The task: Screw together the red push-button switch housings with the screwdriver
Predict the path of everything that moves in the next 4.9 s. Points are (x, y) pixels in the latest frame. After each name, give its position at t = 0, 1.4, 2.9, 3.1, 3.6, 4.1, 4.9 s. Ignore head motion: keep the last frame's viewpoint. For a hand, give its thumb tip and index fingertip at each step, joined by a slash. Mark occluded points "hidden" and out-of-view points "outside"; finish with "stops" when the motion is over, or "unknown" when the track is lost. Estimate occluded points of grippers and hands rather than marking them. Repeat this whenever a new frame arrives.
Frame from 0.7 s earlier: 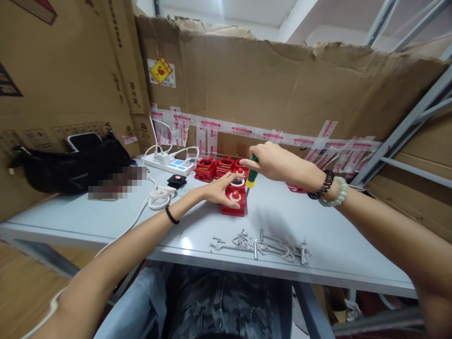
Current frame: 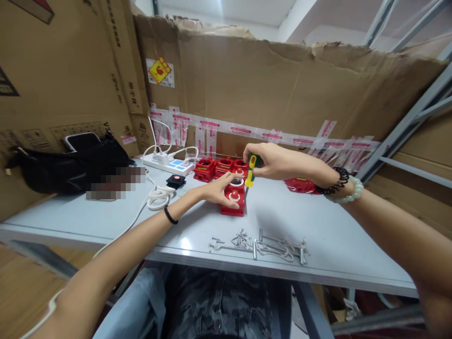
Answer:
green and yellow screwdriver: (250, 175) (253, 175) (254, 174) (254, 173) (257, 171) (261, 195) (263, 177)
left hand: (236, 208)/(244, 178) (236, 208)/(245, 178) (237, 208)/(245, 178) (237, 208)/(245, 178) (237, 208)/(245, 178) (239, 220)/(243, 204) (233, 200)/(240, 178)
right hand: (251, 172)/(248, 165) (252, 164)/(248, 162) (252, 165)/(253, 152) (251, 169)/(253, 152) (256, 160)/(258, 147) (257, 178)/(263, 165) (265, 162)/(270, 150)

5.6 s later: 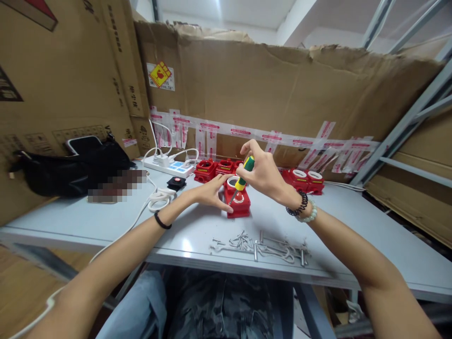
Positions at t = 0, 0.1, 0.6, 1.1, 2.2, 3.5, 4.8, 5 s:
right hand: (243, 167)/(241, 156) (243, 166)/(241, 155) (229, 161)/(235, 166) (230, 174)/(225, 165) (228, 177)/(228, 176) (229, 170)/(236, 166) (231, 175)/(231, 163) (234, 169)/(230, 156)

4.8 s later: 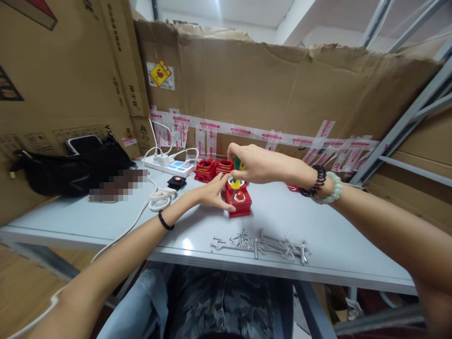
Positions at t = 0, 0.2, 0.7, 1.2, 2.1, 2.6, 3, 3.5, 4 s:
green and yellow screwdriver: (237, 178) (240, 177) (241, 179) (241, 179) (242, 178) (238, 177) (241, 172) (253, 216) (264, 225)
red switch housing cover with push button: (239, 197) (239, 196) (239, 196) (239, 197) (239, 196) (239, 196) (239, 196) (230, 190) (230, 191)
red switch housing base: (239, 211) (239, 211) (239, 210) (240, 210) (240, 210) (240, 211) (239, 211) (235, 212) (230, 211)
right hand: (232, 174)/(232, 162) (235, 168)/(231, 155) (239, 172)/(236, 158) (236, 167)/(238, 155) (235, 165)/(241, 155) (236, 170)/(234, 163) (239, 164)/(234, 158) (230, 203)/(233, 199) (235, 213)/(239, 211)

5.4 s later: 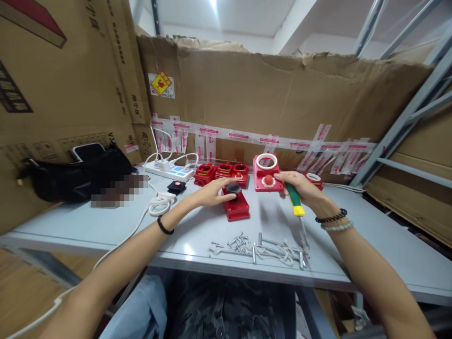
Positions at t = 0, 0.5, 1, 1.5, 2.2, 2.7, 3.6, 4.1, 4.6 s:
green and yellow screwdriver: (297, 208) (301, 208) (303, 210) (299, 215) (287, 222) (298, 205) (291, 215) (284, 220) hidden
red switch housing cover with push button: (268, 176) (270, 176) (269, 180) (262, 190) (250, 196) (260, 183) (266, 203) (262, 204) (249, 190)
white plastic ring: (266, 161) (269, 162) (265, 167) (257, 176) (242, 185) (246, 171) (254, 193) (249, 192) (239, 184)
small black panel: (232, 188) (202, 168) (180, 189) (180, 187) stops
left hand: (236, 196)/(240, 178) (208, 169)/(209, 163) (189, 181)/(191, 178) (200, 189)/(202, 188) (245, 192)/(251, 173) (250, 181)/(254, 159) (254, 210)/(261, 186) (255, 209)/(256, 180) (240, 173)/(244, 189)
right hand: (272, 176)/(282, 187) (275, 175)/(286, 186) (274, 178)/(284, 189) (267, 186)/(280, 197) (256, 195)/(265, 203) (286, 160)/(293, 176) (271, 190)/(259, 194) (269, 186)/(255, 199) (257, 198)/(252, 182)

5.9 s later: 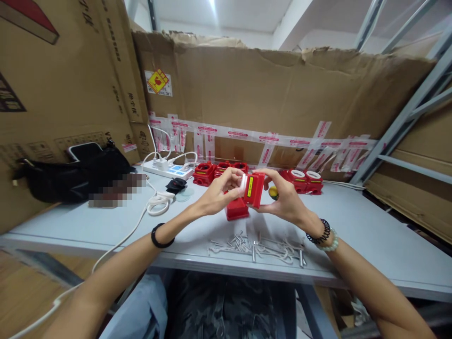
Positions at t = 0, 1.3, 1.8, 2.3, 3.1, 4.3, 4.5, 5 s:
green and yellow screwdriver: (273, 192) (271, 193) (272, 194) (272, 191) (273, 191) (259, 201) (257, 202) (254, 199)
red switch housing cover with push button: (254, 189) (250, 190) (252, 187) (253, 188) (255, 186) (237, 196) (237, 200) (243, 200)
white plastic ring: (244, 184) (241, 183) (227, 184) hidden hidden (174, 206) stops
left hand: (243, 190)/(244, 178) (244, 184)/(243, 179) (230, 167)/(229, 189) (190, 195)/(189, 190) (190, 200)/(186, 198) (244, 196)/(229, 178) (243, 191)/(228, 179) (235, 192)/(234, 183)
right hand: (253, 204)/(255, 173) (252, 201)/(253, 173) (256, 196)/(254, 176) (255, 199)/(255, 172) (255, 200)/(258, 171) (243, 209)/(241, 195) (240, 215)/(241, 191) (239, 216)/(241, 193)

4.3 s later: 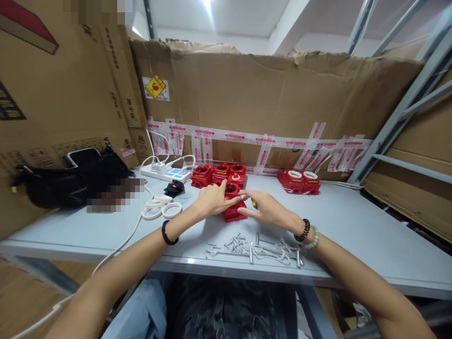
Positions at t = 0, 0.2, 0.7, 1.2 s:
red switch housing cover with push button: (234, 198) (234, 201) (240, 202) (243, 196)
red switch housing base: (233, 213) (232, 215) (237, 212) (240, 207)
left hand: (240, 197)/(225, 180) (240, 193)/(225, 181) (231, 194)/(231, 185) (227, 196)/(233, 190)
right hand: (239, 210)/(237, 196) (236, 216)/(237, 193) (235, 217)/(237, 194) (248, 213)/(246, 190)

